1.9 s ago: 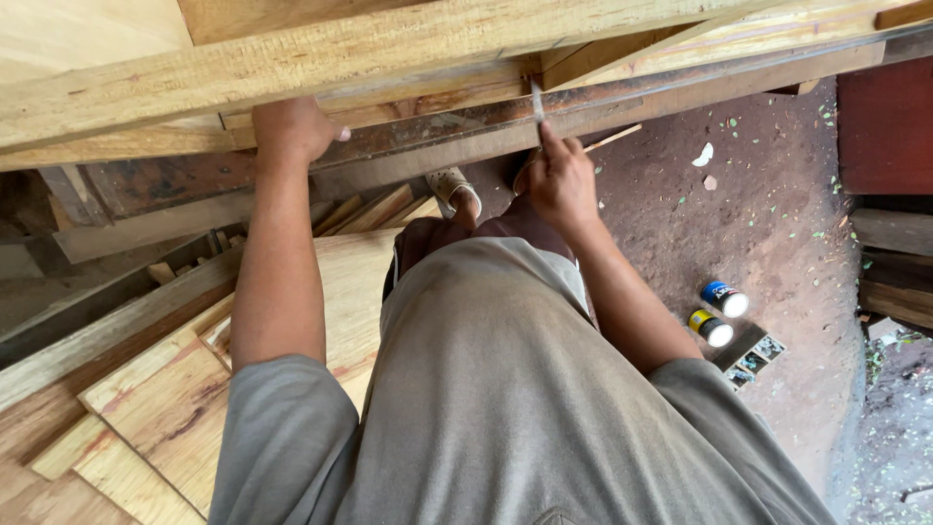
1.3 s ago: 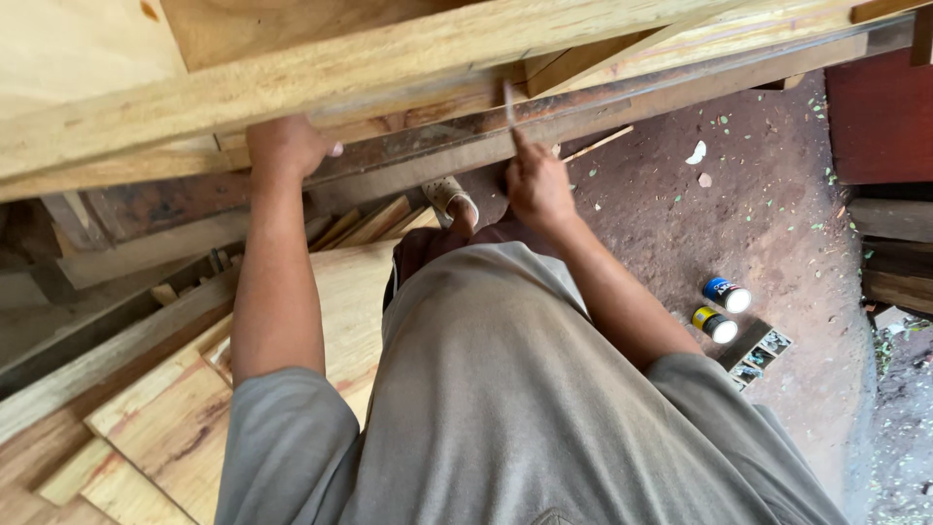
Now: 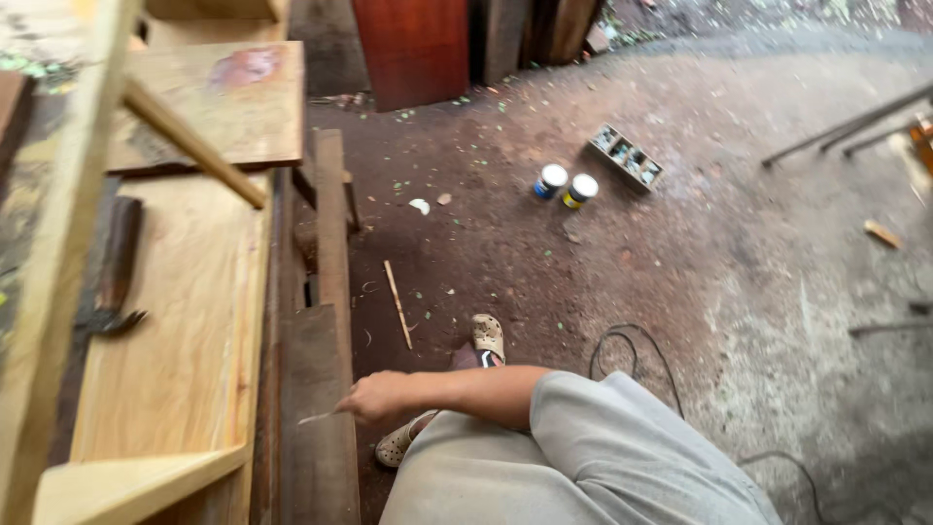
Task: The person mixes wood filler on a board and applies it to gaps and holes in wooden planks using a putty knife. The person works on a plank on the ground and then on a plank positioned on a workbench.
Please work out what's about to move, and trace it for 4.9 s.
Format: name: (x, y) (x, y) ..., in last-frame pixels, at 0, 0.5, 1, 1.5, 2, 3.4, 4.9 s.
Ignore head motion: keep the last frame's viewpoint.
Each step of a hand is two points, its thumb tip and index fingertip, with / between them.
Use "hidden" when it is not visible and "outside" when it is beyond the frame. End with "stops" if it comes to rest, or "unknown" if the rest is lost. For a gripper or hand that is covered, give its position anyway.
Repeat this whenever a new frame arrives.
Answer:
putty knife with dark handle: (325, 416) (508, 278) (528, 240) (449, 156) (287, 39) (337, 259) (270, 497)
left hand: (283, 486)/(245, 479) (414, 394)/(395, 389) (407, 378)/(388, 382) (370, 393)/(359, 401) (372, 336)/(364, 351) outside outside
right hand: (362, 417)/(339, 413) (534, 290)/(517, 282) (547, 249)/(534, 242) (463, 155)/(456, 151) (305, 35)/(297, 35) (358, 243)/(350, 248) (299, 497)/(274, 492)

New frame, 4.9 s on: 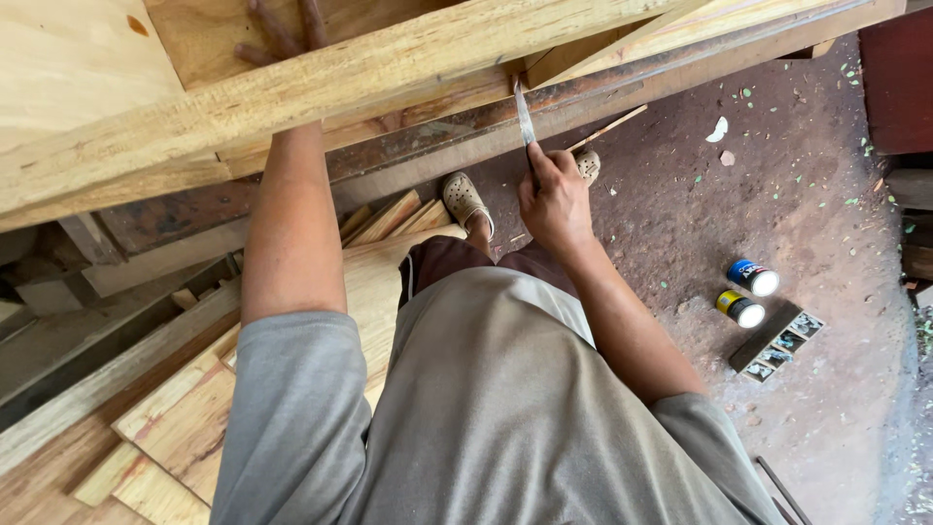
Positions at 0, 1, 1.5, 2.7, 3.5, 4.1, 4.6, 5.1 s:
putty knife with dark handle: (528, 131) (513, 126) (522, 120) (477, 130) (517, 117) (442, 135) (426, 148) (522, 115)
right hand: (534, 169)/(534, 135) (511, 163)/(513, 123) (520, 179)/(530, 130) (477, 178)/(479, 133) (518, 160)/(516, 116) (446, 186)/(444, 140) (448, 193)/(436, 151) (529, 157)/(526, 120)

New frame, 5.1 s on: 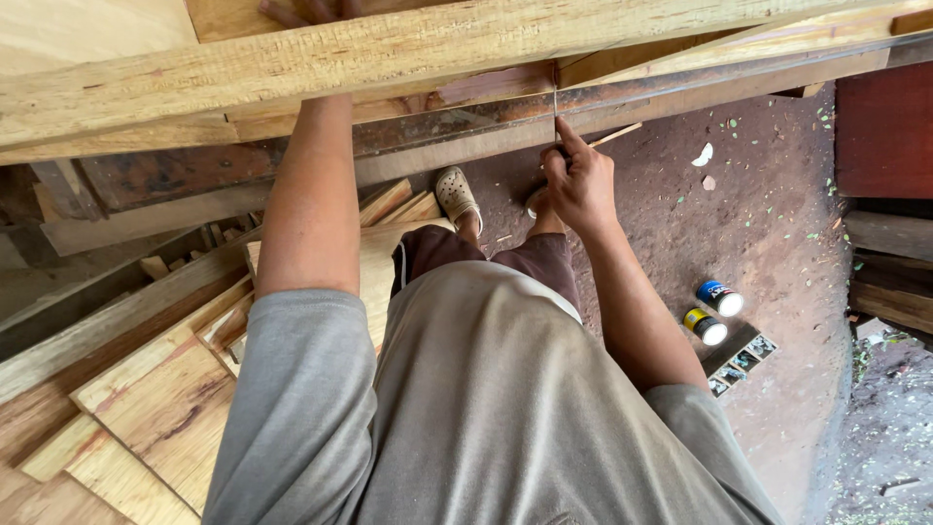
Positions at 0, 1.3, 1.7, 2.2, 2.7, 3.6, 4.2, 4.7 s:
putty knife with dark handle: (555, 114) (523, 117) (476, 126) (526, 126) (529, 115) (461, 127) (546, 111) (488, 139)
right hand: (557, 156)/(557, 120) (516, 158)/(524, 120) (472, 175)/(478, 135) (521, 171)/(526, 126) (542, 160)/(537, 119) (470, 173)/(471, 129) (540, 157)/(550, 115) (495, 182)/(498, 132)

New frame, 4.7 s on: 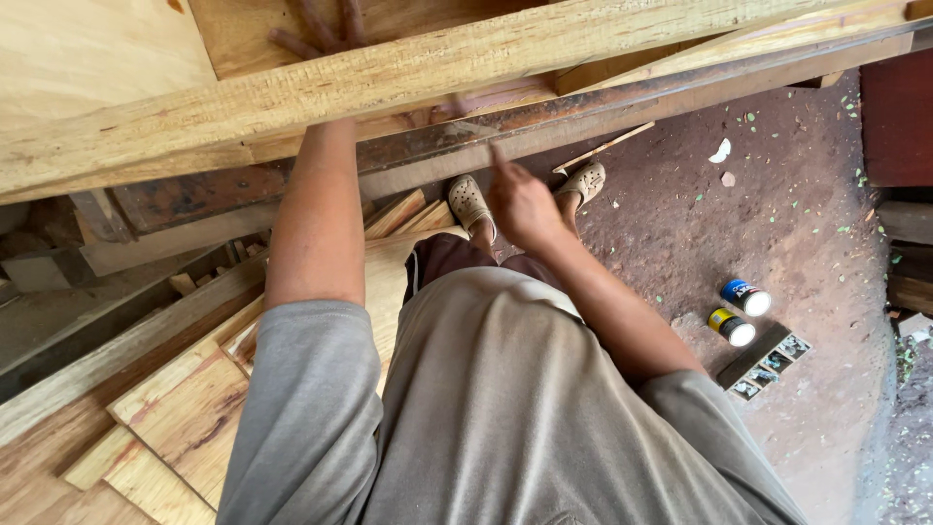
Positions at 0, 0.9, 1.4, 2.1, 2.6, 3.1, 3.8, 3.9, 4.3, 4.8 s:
putty knife with dark handle: (488, 146) (536, 126) (452, 146) (468, 141) (539, 125) (499, 145) (651, 250) (661, 258) (742, 261) outside
right hand: (497, 188)/(498, 138) (544, 178)/(546, 136) (469, 192)/(467, 147) (476, 190)/(480, 148) (527, 182)/(542, 134) (514, 193)/(514, 148) (650, 284)/(649, 244) (661, 294)/(663, 254) (734, 299)/(744, 261) (921, 278)/outside

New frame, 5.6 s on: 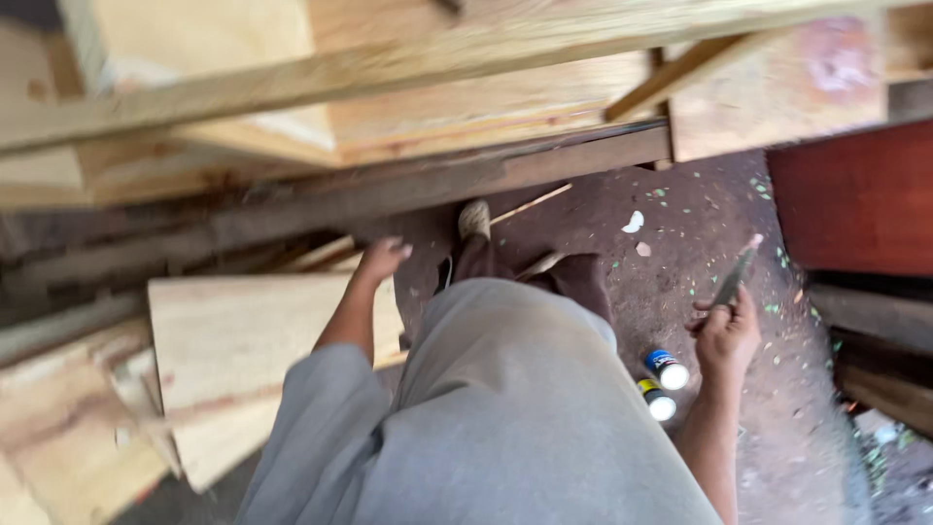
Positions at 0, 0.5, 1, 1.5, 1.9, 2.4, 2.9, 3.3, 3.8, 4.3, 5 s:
putty knife with dark handle: (733, 279) (837, 162) (877, 149) (906, 159) (879, 155) (912, 188) outside outside outside outside outside
mixing board with pink filler: (780, 66) (780, 66) (780, 66) (809, 3) outside (779, 25) (741, 61) (752, 2) stops
left hand: (415, 249)/(406, 239) (468, 254)/(464, 257) (686, 169)/(656, 157) (685, 146)/(690, 148) (686, 116)/(690, 120) (654, 140)/(659, 142) (658, 141)/(663, 141) (700, 164)/(662, 172) outside outside unknown
right hand: (726, 308)/(735, 281) (844, 200)/(838, 187) (889, 180)/(882, 177) (916, 192)/(909, 190) (896, 189)/(887, 181) (921, 215)/(912, 213) (931, 268)/(926, 262) outside outside outside outside

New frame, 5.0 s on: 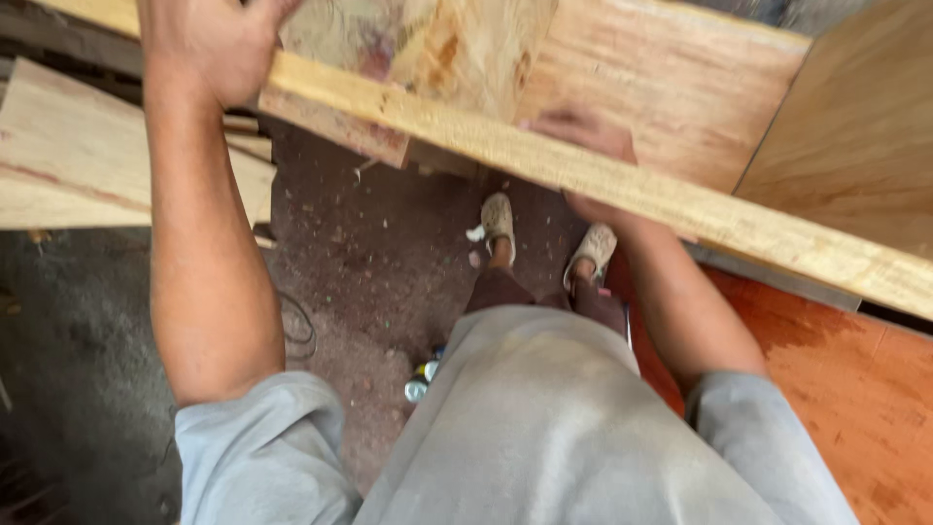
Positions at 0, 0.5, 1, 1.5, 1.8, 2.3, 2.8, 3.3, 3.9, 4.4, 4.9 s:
putty knife with dark handle: (543, 159) (506, 108) (495, 80) (461, 88) (465, 73) (464, 109) (474, 85) (464, 90) (497, 87) (491, 65) (496, 86)
right hand: (531, 150)/(525, 124) (514, 121)/(502, 107) (516, 89)/(503, 62) (501, 71)/(477, 53) (504, 74)/(492, 52) (509, 115)/(496, 89) (504, 66)/(480, 54) (498, 89)/(473, 62) (531, 100)/(512, 69) (513, 65)/(501, 48) (531, 78)/(507, 61)

